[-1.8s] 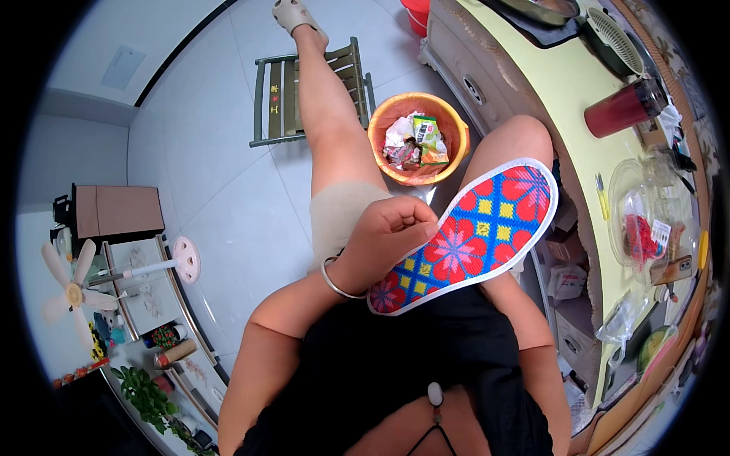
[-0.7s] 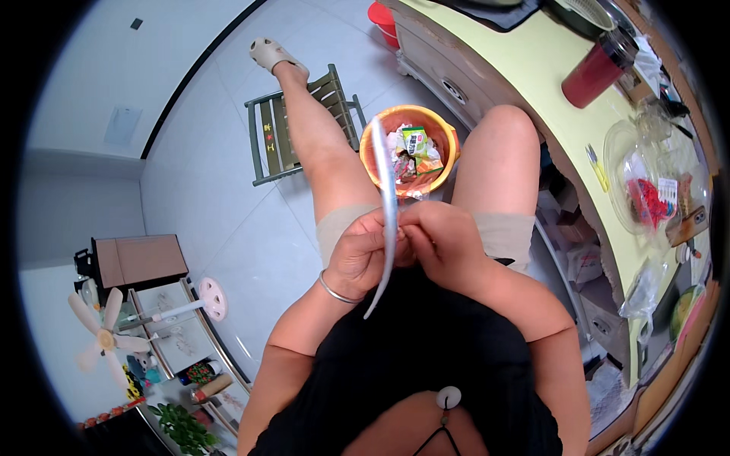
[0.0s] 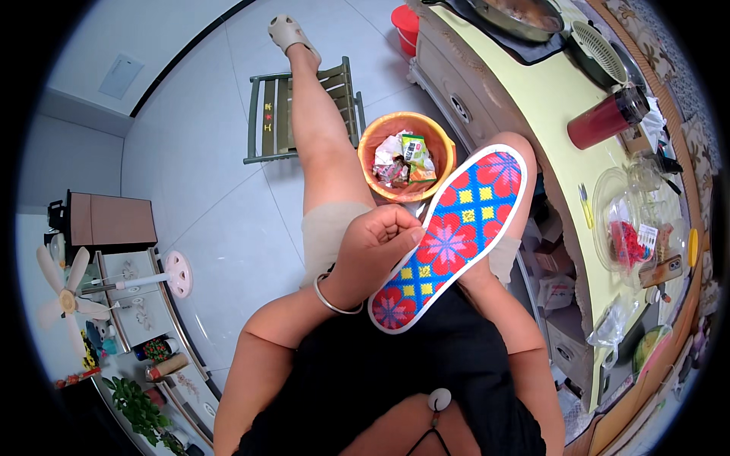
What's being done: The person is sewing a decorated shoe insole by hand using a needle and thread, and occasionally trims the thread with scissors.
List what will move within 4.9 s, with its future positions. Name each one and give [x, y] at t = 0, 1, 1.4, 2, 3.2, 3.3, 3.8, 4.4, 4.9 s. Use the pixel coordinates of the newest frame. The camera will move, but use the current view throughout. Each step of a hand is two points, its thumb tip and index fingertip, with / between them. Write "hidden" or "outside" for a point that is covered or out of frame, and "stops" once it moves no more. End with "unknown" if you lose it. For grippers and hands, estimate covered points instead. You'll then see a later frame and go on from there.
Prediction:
colorful embroidered insole: [451, 239] [449, 243] [448, 247] [446, 247] [449, 245] [450, 246] [445, 243] [357, 201] [353, 205]
needle with red thread: hidden hidden hidden hidden hidden hidden hidden [416, 211] [398, 216]
left hand: [418, 233]/[420, 233] [420, 236]/[420, 238] [420, 242]/[420, 242] [417, 240]/[419, 242] [421, 242]/[420, 244] [421, 243]/[419, 245] [416, 236]/[417, 239] [373, 200]/[381, 222] [376, 210]/[376, 232]
right hand: [428, 238]/[436, 207] [438, 232]/[440, 209] [438, 228]/[439, 205] [445, 219]/[437, 203] [441, 216]/[428, 205] [438, 218]/[427, 207] [433, 225]/[435, 203] [436, 218]/[436, 213] [412, 232]/[415, 225]

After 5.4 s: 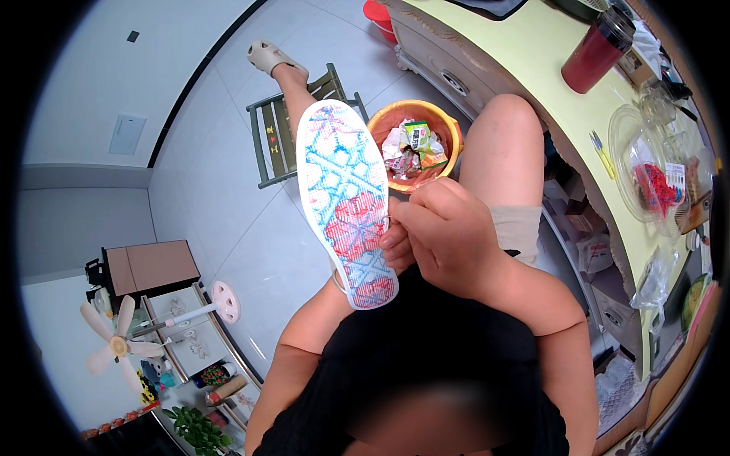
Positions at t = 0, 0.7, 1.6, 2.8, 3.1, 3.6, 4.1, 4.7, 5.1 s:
colorful embroidered insole: [351, 209] [349, 209] [444, 228] [450, 240] [450, 238] [455, 238] [456, 239] [449, 228] [444, 223]
left hand: [376, 205]/[387, 225] [378, 212]/[389, 226] [411, 227]/[413, 221] [425, 236]/[422, 233] [423, 236]/[422, 234] [425, 237]/[420, 237] [426, 240]/[423, 238] [422, 232]/[419, 227] [421, 225]/[416, 223]
right hand: [408, 236]/[410, 223] [410, 239]/[412, 224] [438, 218]/[436, 197] [447, 222]/[441, 204] [439, 214]/[432, 205] [454, 213]/[444, 205] [454, 209]/[444, 200] [447, 200]/[438, 186] [433, 200]/[422, 191]

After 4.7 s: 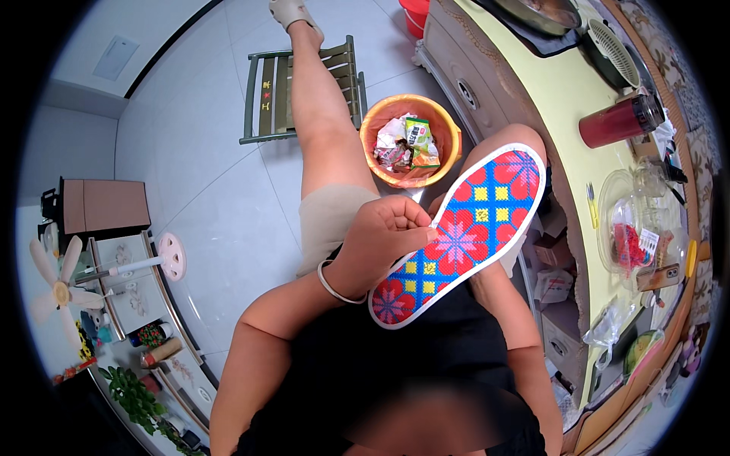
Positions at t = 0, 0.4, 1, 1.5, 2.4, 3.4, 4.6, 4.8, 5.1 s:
colorful embroidered insole: [459, 237] [453, 230] [412, 169] [413, 158] [417, 164] [415, 161] [428, 158] [413, 150] [448, 193]
needle with red thread: hidden hidden hidden [388, 180] [539, 192] [405, 168] [411, 181] [482, 153] hidden
left hand: [431, 235]/[428, 229] [430, 228]/[425, 224] [394, 176]/[389, 172] [397, 163]/[391, 160] [392, 162]/[389, 160] [391, 174]/[386, 168] [397, 182]/[393, 181] [384, 169]/[375, 162] [408, 187]/[407, 174]
right hand: [451, 207]/[444, 191] [442, 205]/[431, 193] [476, 163]/[487, 146] [406, 187]/[402, 167] [556, 206]/[561, 194] [421, 176]/[425, 170] [413, 187]/[423, 185] [467, 164]/[470, 155] [441, 171]/[434, 150]

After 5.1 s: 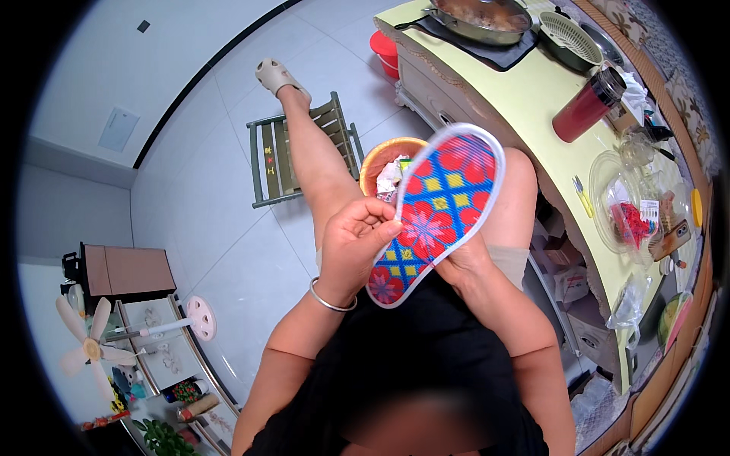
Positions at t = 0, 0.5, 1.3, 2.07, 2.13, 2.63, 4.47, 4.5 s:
colorful embroidered insole: [432, 223] [438, 230] [340, 207] [333, 219] [334, 220] [335, 219] [393, 216] [388, 213]
needle with red thread: hidden hidden [577, 190] [373, 227] [373, 227] [372, 224] [446, 220] [505, 210]
left hand: [397, 226]/[395, 215] [406, 230]/[407, 223] [341, 212]/[352, 207] [362, 213]/[366, 227] [363, 213]/[366, 227] [370, 223]/[370, 229] [375, 218]/[371, 206] [368, 216]/[365, 205]
right hand: [422, 207]/[416, 189] [444, 192]/[426, 189] [611, 173]/[613, 167] [390, 230]/[387, 225] [390, 230]/[387, 225] [392, 228]/[387, 224] [519, 201]/[517, 190] [564, 194]/[564, 182]

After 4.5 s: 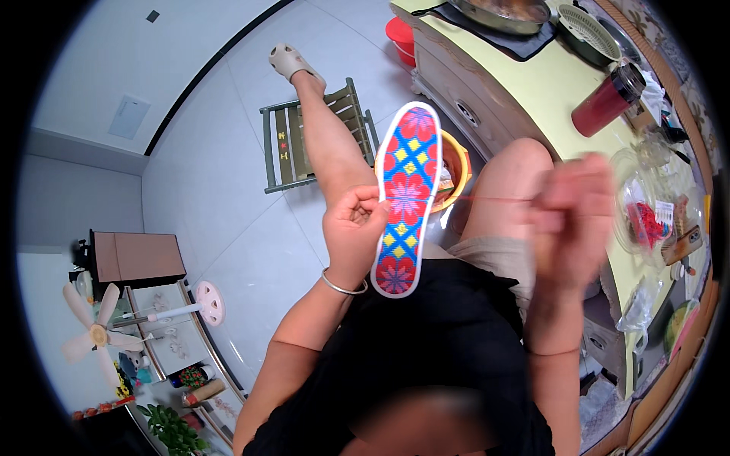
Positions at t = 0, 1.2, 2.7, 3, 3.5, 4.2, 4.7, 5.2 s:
colorful embroidered insole: [406, 199] [411, 201] [448, 250] [345, 181] [341, 204] [393, 203] [439, 221] [423, 208]
needle with red thread: [532, 201] [405, 206] hidden [597, 183] [394, 207] [406, 211] [413, 209] [421, 207]
left hand: [386, 202]/[383, 190] [392, 211]/[385, 203] [415, 234]/[414, 225] [334, 193]/[342, 189] [372, 203]/[375, 217] [384, 208]/[397, 214] [412, 221]/[412, 216] [405, 215]/[401, 209]
right hand: [592, 188]/[593, 176] [419, 215]/[424, 214] [485, 175]/[476, 173] [626, 171]/[624, 162] [418, 211]/[416, 206] [417, 214]/[415, 204] [429, 211]/[433, 185] [438, 212]/[437, 205]

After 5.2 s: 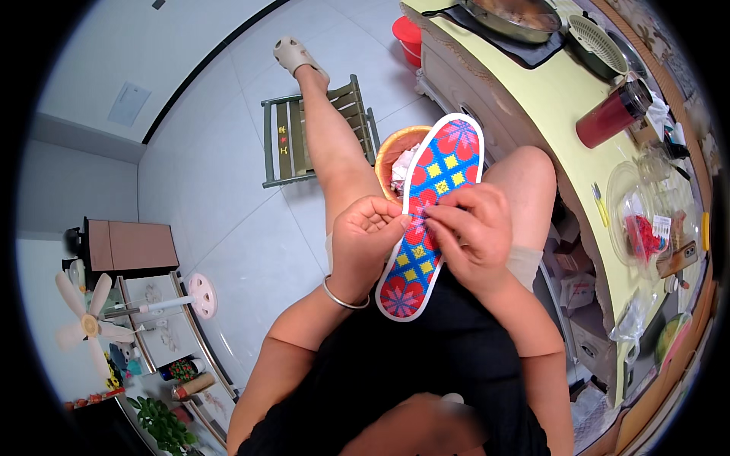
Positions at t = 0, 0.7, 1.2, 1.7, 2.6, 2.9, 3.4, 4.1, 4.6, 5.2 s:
colorful embroidered insole: [424, 212] [399, 197] [415, 202] [419, 203] [419, 199] [445, 230] [297, 193] [347, 202] [354, 203] [431, 211]
needle with red thread: [423, 211] [579, 195] [410, 208] [412, 210] [475, 184] [535, 186] [592, 190] [388, 210] [392, 212] hidden
left hand: [406, 218]/[402, 212] [379, 198]/[374, 197] [395, 210]/[390, 207] [399, 213]/[391, 208] [390, 210]/[386, 198] [414, 220]/[413, 210] [320, 190]/[337, 193] [376, 201]/[379, 216] [382, 203]/[390, 222] [402, 214]/[403, 208]
right hand: [440, 217]/[439, 210] [602, 188]/[603, 173] [428, 217]/[428, 210] [428, 219]/[430, 216] [466, 194]/[467, 185] [448, 200]/[436, 184] [616, 179]/[615, 175] [412, 217]/[408, 209] [408, 222]/[412, 217] [432, 207]/[431, 192]

